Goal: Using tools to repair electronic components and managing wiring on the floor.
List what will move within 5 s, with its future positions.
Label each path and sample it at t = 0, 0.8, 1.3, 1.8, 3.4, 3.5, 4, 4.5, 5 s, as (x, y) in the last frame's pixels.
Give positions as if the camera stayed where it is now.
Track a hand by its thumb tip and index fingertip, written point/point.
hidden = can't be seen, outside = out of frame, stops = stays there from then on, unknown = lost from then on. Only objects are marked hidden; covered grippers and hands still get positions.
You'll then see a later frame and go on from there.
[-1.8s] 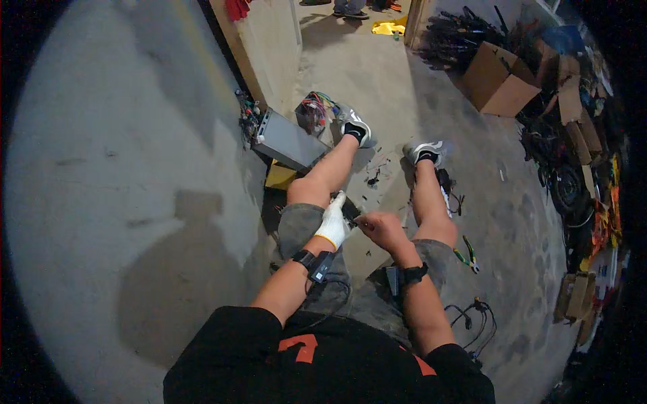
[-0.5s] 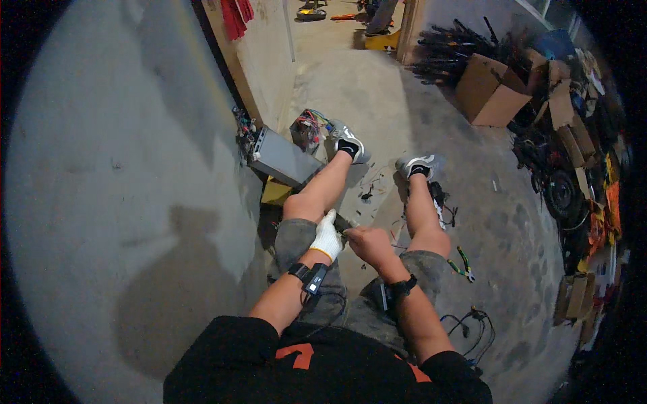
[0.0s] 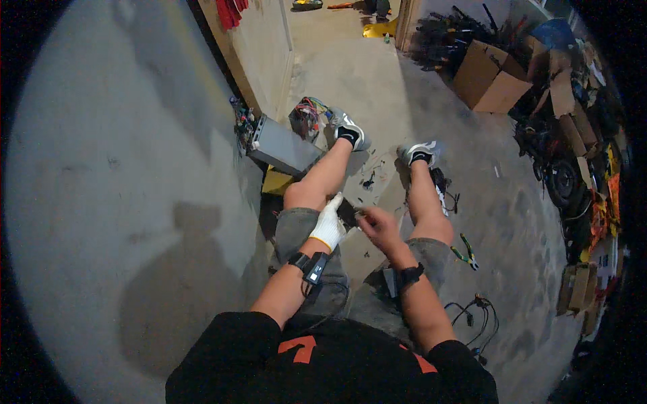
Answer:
small black electronic component: (347, 213) (355, 224) stops
red and black screwdriver: (403, 209) (401, 210) (395, 210) (394, 209) (395, 209) (396, 210) (389, 215) stops
left hand: (340, 195)/(344, 197) (356, 207)/(359, 208) stops
right hand: (359, 219)/(360, 210) (420, 193)/(435, 184) (411, 194)/(422, 182) (409, 194)/(421, 182) (412, 194)/(424, 182) (412, 195)/(424, 183) (395, 215)/(414, 199) (401, 206)/(417, 189) (407, 198)/(418, 187)

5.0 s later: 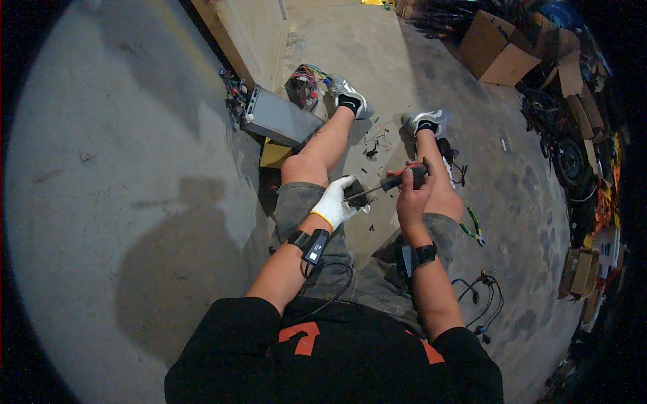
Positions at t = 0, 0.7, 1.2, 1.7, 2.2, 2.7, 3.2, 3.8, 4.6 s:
small black electronic component: (356, 193) (356, 196) (356, 196) (355, 196) (355, 198) (352, 203) (353, 205) (348, 203) (348, 203)
red and black screwdriver: (390, 183) (403, 182) (400, 183) (399, 183) (396, 185) (385, 181) stops
right hand: (408, 170)/(420, 158) (421, 165)/(433, 157) (418, 165)/(431, 156) (416, 165)/(425, 157) (410, 169)/(423, 153) (401, 168)/(407, 150) (405, 167)/(410, 153) stops

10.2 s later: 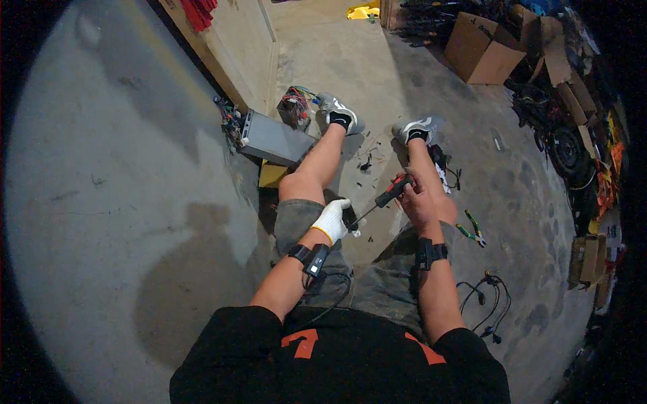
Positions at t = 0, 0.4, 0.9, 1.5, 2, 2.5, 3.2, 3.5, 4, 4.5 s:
red and black screwdriver: (382, 200) (381, 198) (380, 198) (379, 200) (384, 199) (383, 198) (380, 197) (407, 185) (405, 191) (405, 191)
left hand: (348, 200)/(354, 205) (349, 201)/(354, 206) (345, 201)/(350, 206) (340, 200)/(346, 204) (345, 201)/(352, 205) (345, 200)/(349, 205) (340, 198)/(341, 201) (346, 198)/(352, 202) stops
right hand: (403, 186)/(404, 168) (393, 190)/(400, 167) (389, 190)/(399, 168) (387, 192)/(398, 173) (408, 178)/(403, 170) (396, 189)/(398, 172) (389, 186)/(397, 170) (421, 174)/(429, 167) (363, 210)/(369, 210) (374, 244)/(374, 243)

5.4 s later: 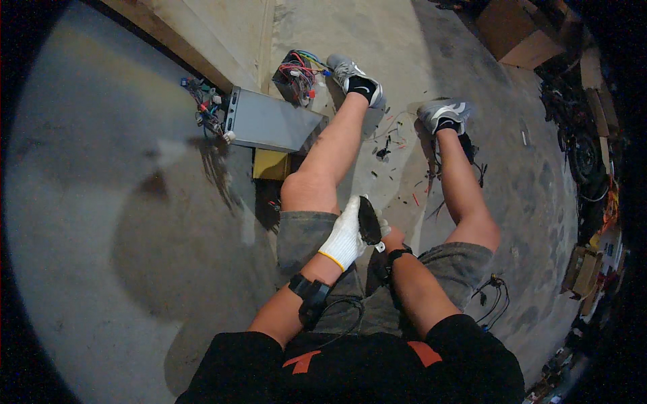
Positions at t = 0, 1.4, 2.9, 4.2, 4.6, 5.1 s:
small black electronic component: (369, 221) (359, 202) (353, 196) (361, 212) (359, 219) (360, 214)
red and black screwdriver: (430, 181) (430, 181) (430, 181) hidden (408, 191) (399, 177)
left hand: (354, 197)/(368, 204) (340, 182)/(356, 182) (337, 182)/(352, 189) (365, 199)/(361, 196) (368, 207)/(367, 207) (360, 197)/(358, 198)
right hand: (379, 232)/(381, 234) (362, 228)/(362, 221) (357, 229)/(359, 222) (402, 199)/(401, 201) (456, 192)/(443, 195) (413, 189)/(436, 173)

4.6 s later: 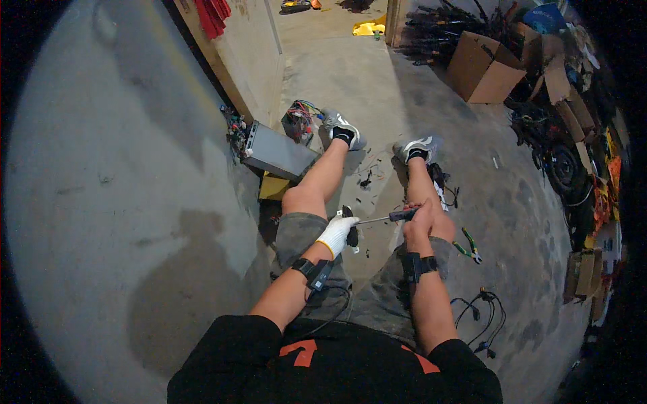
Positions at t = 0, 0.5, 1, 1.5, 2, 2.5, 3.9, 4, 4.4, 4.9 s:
red and black screwdriver: (393, 216) (384, 203) (392, 202) (384, 201) (384, 202) (382, 202) (382, 206) (383, 206) (385, 209) (381, 206)
left hand: (358, 218)/(356, 219) (350, 212)/(349, 214) (350, 203)/(352, 208) (349, 204)/(352, 210) stops
right hand: (430, 199)/(419, 203) (392, 197)/(410, 184) (399, 194)/(423, 179) (390, 197)/(414, 177) (387, 198)/(410, 176) (393, 193)/(405, 176) (403, 188)/(402, 180) (403, 189)/(402, 181) (400, 195)/(403, 184) (404, 191)/(404, 182)

